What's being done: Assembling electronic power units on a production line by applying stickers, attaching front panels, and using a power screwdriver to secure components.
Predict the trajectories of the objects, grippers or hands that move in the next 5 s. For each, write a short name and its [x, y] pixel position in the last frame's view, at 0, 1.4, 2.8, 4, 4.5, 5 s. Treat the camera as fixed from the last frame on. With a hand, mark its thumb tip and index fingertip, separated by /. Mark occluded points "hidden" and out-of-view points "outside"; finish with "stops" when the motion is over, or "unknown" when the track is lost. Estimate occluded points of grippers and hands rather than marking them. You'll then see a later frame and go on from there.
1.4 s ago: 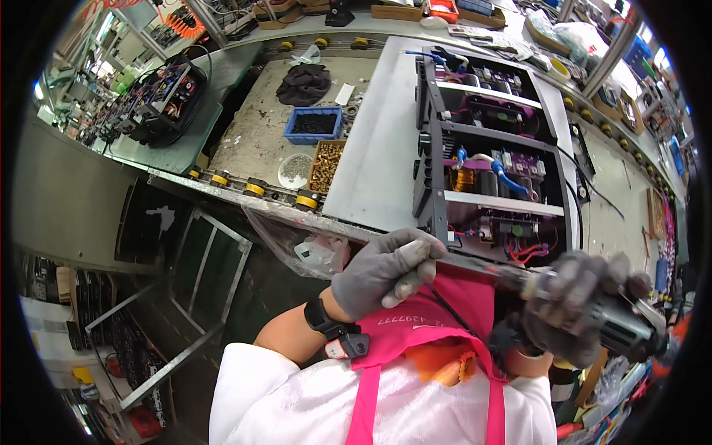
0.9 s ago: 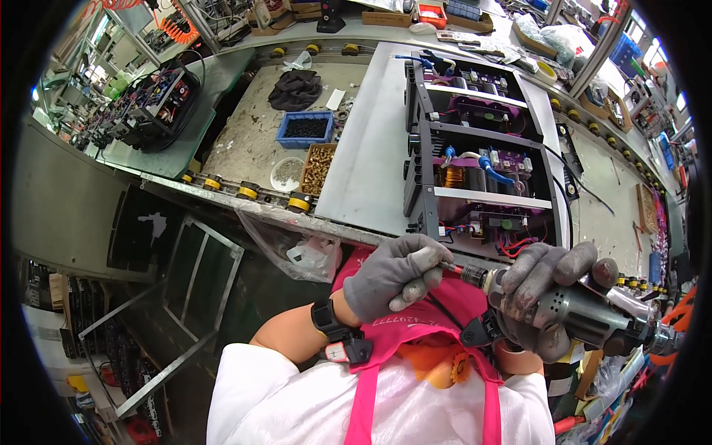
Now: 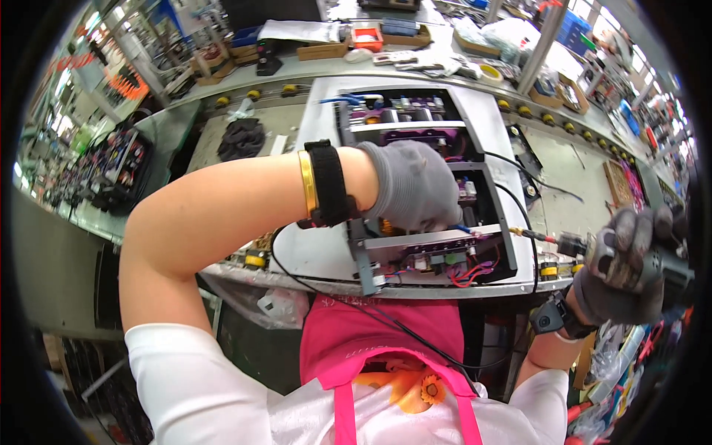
gray pneumatic screwdriver: [634, 263] [549, 131] [526, 114] [617, 233] [602, 245] [625, 221]
blue-sleeved cable: [461, 228] [452, 189] [457, 186] [464, 188] stops
blue-sleeved cable: [384, 196] [384, 196] [384, 196] [384, 196] [384, 196] [407, 199]
brass bolt: [516, 231] [478, 181] hidden hidden hidden hidden
brass bolt: hidden hidden hidden [439, 217] [439, 237] [493, 202]
left hand: [418, 216]/[421, 216] [445, 191]/[430, 178] [430, 180]/[427, 176] [423, 199]/[451, 213] [423, 201]/[450, 235] [407, 214]/[412, 198]
right hand: [653, 281]/[668, 217] [513, 142]/[518, 96] [487, 136]/[488, 103] [631, 245]/[644, 137] [614, 258]/[632, 152] [641, 241]/[659, 150]

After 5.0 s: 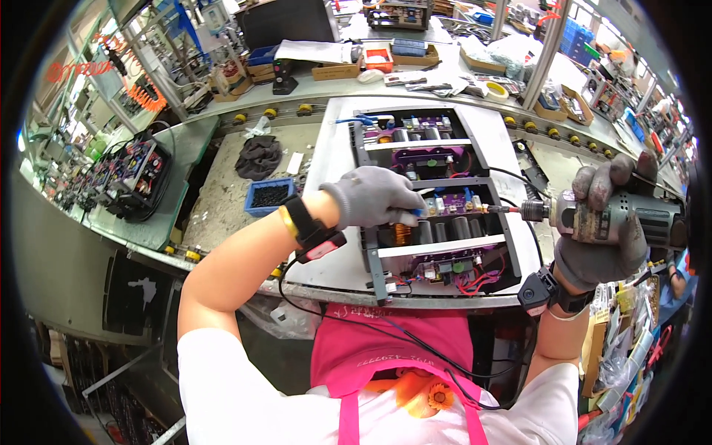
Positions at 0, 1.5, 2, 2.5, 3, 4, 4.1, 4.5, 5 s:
gray pneumatic screwdriver: [614, 218] [521, 128] [512, 125] [500, 125] [518, 113] [474, 432] [470, 434] outside [498, 404]
blue-sleeved cable: [417, 212] [445, 207] [443, 202] [444, 200] [439, 195] stops
brass bolt: [492, 209] [459, 201] [455, 195] hidden hidden hidden hidden hidden hidden
left hand: [417, 226]/[422, 211] [438, 212]/[432, 206] [433, 205]/[429, 198] [419, 198]/[421, 193] [423, 179]/[427, 177] [391, 343]/[408, 356] [387, 344]/[408, 360] [393, 354]/[412, 367] [394, 324]/[413, 350]
right hand: [631, 235]/[643, 148] [492, 150]/[488, 113] [484, 141]/[483, 111] [468, 147]/[468, 119] [483, 135]/[481, 101] [448, 442]/[484, 409] [444, 443]/[482, 408] outside/[501, 426] [475, 415]/[533, 368]

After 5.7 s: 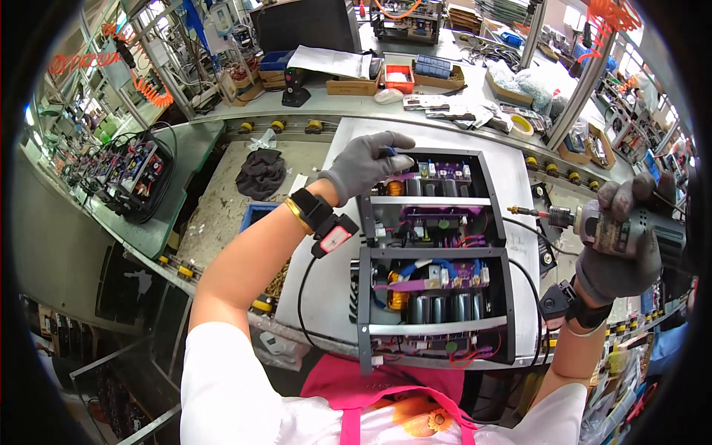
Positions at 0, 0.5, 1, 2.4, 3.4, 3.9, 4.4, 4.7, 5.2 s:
gray pneumatic screwdriver: [623, 231] [578, 139] [562, 125] [499, 96] [479, 88] [513, 104] [511, 130] [535, 132] [563, 118]
blue-sleeved cable: [389, 151] [448, 150] [455, 154] [456, 168] stops
blue-sleeved cable: [400, 175] [400, 175] [400, 175] [400, 175] [400, 175] [400, 175] [400, 175] [400, 175] [429, 152]
brass bolt: [513, 209] [471, 140] [467, 138] hidden hidden hidden hidden hidden hidden
brass bolt: hidden hidden hidden hidden hidden hidden [392, 185] [371, 179] [441, 143]
left hand: [403, 158]/[409, 152] [450, 163]/[422, 171] [452, 171]/[426, 176] [438, 160]/[437, 158] [396, 125]/[404, 125] [369, 167]/[388, 177] [375, 170]/[395, 188] [368, 168]/[376, 199] [422, 163]/[420, 159]
right hand: [649, 247]/[665, 168] [568, 133]/[578, 82] [528, 120]/[538, 75] [471, 109]/[468, 95] [456, 104]/[459, 93] [499, 99]/[489, 48] [492, 137]/[485, 59] [528, 130]/[516, 52] [552, 112]/[556, 58]

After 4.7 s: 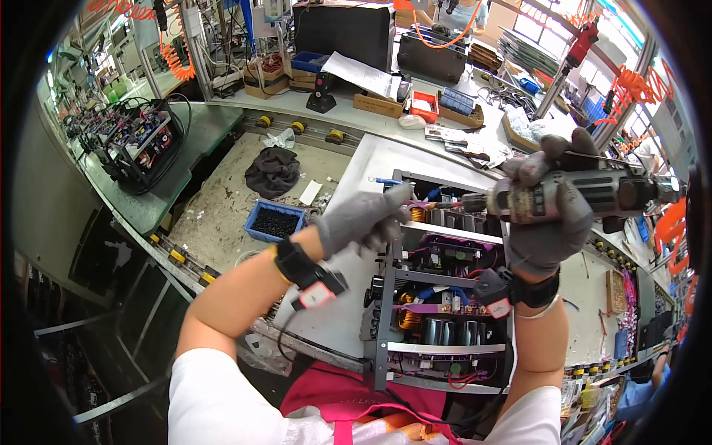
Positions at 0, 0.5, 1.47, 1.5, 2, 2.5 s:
gray pneumatic screwdriver: [573, 195] [587, 184] [529, 152] [527, 151] [514, 139] [504, 132]
blue-sleeved cable: [388, 181] [455, 186] [457, 204] [457, 204] [459, 201] [459, 198]
brass bolt: [429, 206] [484, 184] hidden hidden hidden hidden
left hand: [410, 192]/[401, 222] [446, 195]/[442, 190] [447, 207]/[445, 203] [446, 207]/[445, 202] [442, 193]/[441, 188] [447, 190]/[444, 179]
right hand: [569, 193]/[572, 128] [581, 177]/[593, 133] [501, 160]/[509, 134] [501, 160]/[508, 134] [489, 152]/[489, 135] [482, 143]/[484, 128]

